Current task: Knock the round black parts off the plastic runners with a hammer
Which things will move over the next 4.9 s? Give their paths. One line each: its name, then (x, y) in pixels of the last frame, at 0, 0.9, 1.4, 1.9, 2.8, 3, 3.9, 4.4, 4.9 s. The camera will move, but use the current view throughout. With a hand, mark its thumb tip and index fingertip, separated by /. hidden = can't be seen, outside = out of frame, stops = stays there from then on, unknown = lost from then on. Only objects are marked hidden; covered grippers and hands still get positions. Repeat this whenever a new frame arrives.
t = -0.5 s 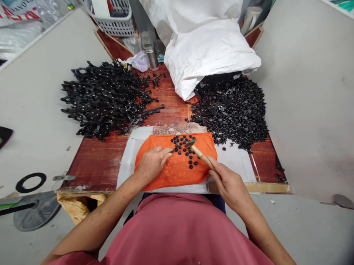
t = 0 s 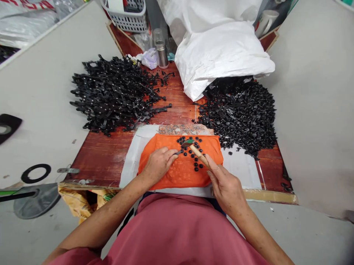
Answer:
wooden-handled hammer with green head: (201, 157) (215, 152) (215, 162) (211, 164) (199, 162) (198, 160) (201, 161) (199, 161) (198, 159)
black plastic runner with round ends: (178, 153) (165, 166) (177, 159) (181, 154) (182, 155) (182, 154) (178, 159) (175, 162) hidden
left hand: (176, 156)/(177, 153) (173, 159)/(166, 160) (181, 153)/(177, 159) (181, 154)/(177, 159) (182, 155)/(177, 159) (180, 153)/(177, 158) (177, 155)/(173, 162) (172, 161)/(182, 159) unknown
right hand: (209, 173)/(202, 155) (221, 169)/(216, 152) (222, 177)/(218, 162) (219, 178)/(214, 162) (210, 177)/(203, 162) (210, 175)/(203, 161) (212, 178)/(206, 161) (210, 174)/(203, 159) (209, 168)/(201, 154)

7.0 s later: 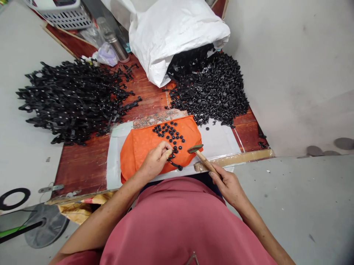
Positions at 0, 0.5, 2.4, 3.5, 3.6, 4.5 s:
wooden-handled hammer with green head: (206, 162) (206, 163) (215, 149) (218, 150) (219, 151) (188, 139)
black plastic runner with round ends: hidden hidden hidden (189, 76) (189, 97) (179, 157)
left hand: (171, 151)/(171, 153) (171, 152)/(171, 154) (76, 66)/(78, 60) (187, 79)/(180, 83) (188, 93)/(180, 99) (174, 161)/(182, 150)
right hand: (211, 173)/(206, 162) (212, 172)/(206, 162) (218, 158)/(214, 148) (219, 157)/(210, 155) (218, 158)/(211, 157) (180, 152)/(183, 155)

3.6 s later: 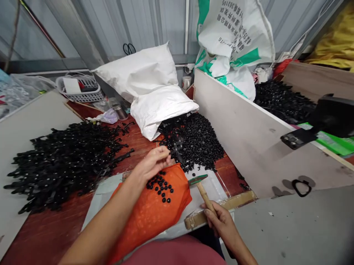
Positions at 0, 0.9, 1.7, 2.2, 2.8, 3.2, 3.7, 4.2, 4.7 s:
wooden-handled hammer with green head: (206, 199) (176, 189) (197, 204) (192, 207) (180, 204) (181, 202) (182, 201) (189, 204) (188, 206)
black plastic runner with round ends: (175, 153) (168, 212) (162, 204) (163, 205) (163, 205) (163, 205) (161, 205) (161, 202) (163, 201)
left hand: (173, 151)/(168, 154) (162, 218)/(171, 203) (156, 199)/(158, 200) (156, 199)/(161, 200) (157, 199)/(159, 202) (157, 199)/(159, 202) (160, 212)/(163, 206) (157, 208)/(161, 208) (163, 205)/(163, 204)
right hand: (206, 208)/(201, 207) (169, 205)/(171, 209) (197, 218)/(196, 215) (198, 218)/(192, 206) (191, 218)/(183, 199) (192, 215)/(183, 197) (193, 212)/(183, 197) (199, 217)/(190, 199) (198, 219)/(190, 202)

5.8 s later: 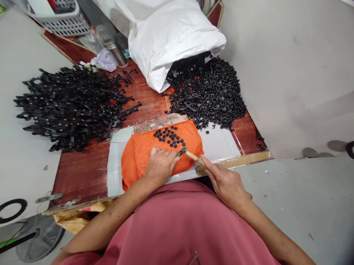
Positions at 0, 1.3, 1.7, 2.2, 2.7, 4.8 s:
wooden-handled hammer with green head: (197, 159) (204, 156) (188, 158) (192, 161) (192, 162) (211, 147)
black plastic runner with round ends: (179, 154) (158, 157) (149, 161) (158, 162) (166, 163) (139, 156)
left hand: (178, 158)/(174, 159) (159, 157)/(156, 159) (149, 151)/(147, 160) (158, 155)/(155, 162) (166, 158)/(164, 166) (134, 140)/(136, 143)
right hand: (209, 171)/(202, 156) (212, 168)/(205, 153) (197, 168)/(189, 154) (201, 171)/(194, 157) (202, 172)/(194, 158) (217, 157)/(213, 145)

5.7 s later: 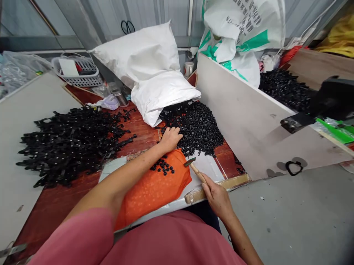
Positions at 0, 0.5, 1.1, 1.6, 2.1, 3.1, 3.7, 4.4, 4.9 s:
wooden-handled hammer with green head: (198, 174) (199, 175) (199, 174) (199, 175) (199, 175) (175, 169) (173, 168) (179, 172) (183, 179)
black plastic runner with round ends: hidden (153, 154) (151, 174) (153, 176) (154, 177) (156, 175) (156, 176) (153, 182) (151, 180)
left hand: (179, 138)/(180, 139) (154, 145)/(156, 150) (151, 170)/(146, 179) (153, 170)/(147, 179) (154, 170)/(147, 180) (155, 171)/(152, 180) (154, 172)/(152, 181) (150, 184)/(157, 174) (148, 189)/(153, 188)
right hand: (205, 183)/(200, 172) (205, 185)/(200, 174) (204, 184)/(200, 174) (203, 184)/(200, 174) (203, 184)/(200, 174) (183, 181)/(176, 167) (181, 180)/(174, 167) (187, 184)/(181, 170) (192, 190)/(185, 177)

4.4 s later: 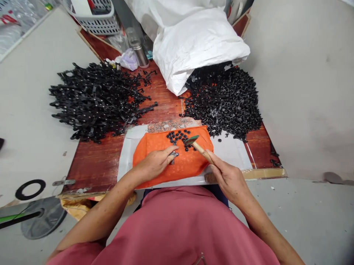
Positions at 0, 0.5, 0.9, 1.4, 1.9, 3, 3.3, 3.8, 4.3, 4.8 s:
wooden-handled hammer with green head: (203, 152) (207, 160) (207, 160) (206, 162) (203, 161) (196, 151) (195, 151) (189, 147) stops
black plastic runner with round ends: (174, 156) (171, 153) (159, 157) (151, 155) (156, 155) (168, 142) (164, 146) (164, 148) stops
left hand: (171, 158)/(178, 149) (168, 161)/(174, 162) (164, 156)/(159, 151) (151, 160)/(151, 161) (160, 144)/(158, 151) (168, 142)/(165, 148) (163, 142)/(161, 146) (163, 143)/(163, 147) (165, 141)/(165, 147) (164, 142)/(163, 149)
right hand: (212, 166)/(206, 151) (216, 173)/(210, 158) (215, 174)/(210, 159) (215, 175)/(209, 162) (211, 175)/(206, 161) (205, 163)/(200, 150) (203, 162)/(198, 150) (196, 156)/(192, 145) (195, 155)/(191, 144) (195, 153)/(189, 143)

